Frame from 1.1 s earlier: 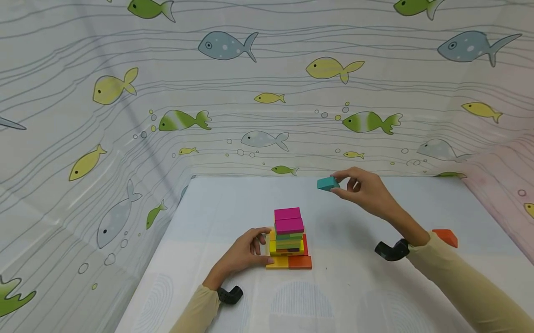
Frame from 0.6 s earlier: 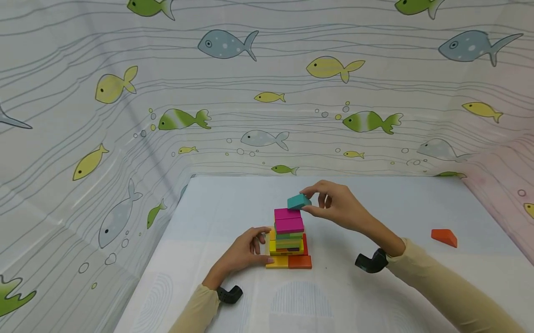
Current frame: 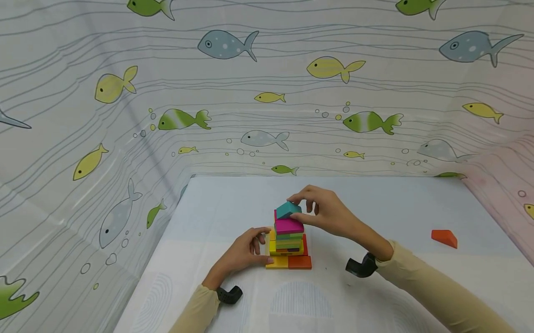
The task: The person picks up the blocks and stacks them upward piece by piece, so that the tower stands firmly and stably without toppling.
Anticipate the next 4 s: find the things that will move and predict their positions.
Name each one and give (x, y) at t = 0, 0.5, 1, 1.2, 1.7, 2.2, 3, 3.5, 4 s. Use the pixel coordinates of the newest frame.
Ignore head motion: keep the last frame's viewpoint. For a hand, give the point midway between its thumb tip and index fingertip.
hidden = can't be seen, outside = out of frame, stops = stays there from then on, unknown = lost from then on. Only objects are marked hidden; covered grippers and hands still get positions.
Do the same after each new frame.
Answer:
orange triangular block: (445, 238) (445, 238) (447, 237) (447, 237) (448, 236) (434, 227) (381, 211) (344, 212) (315, 220)
right hand: (286, 212) (299, 205) (395, 215) (425, 226) (449, 237) (436, 229) (382, 213) (344, 213) (314, 219)

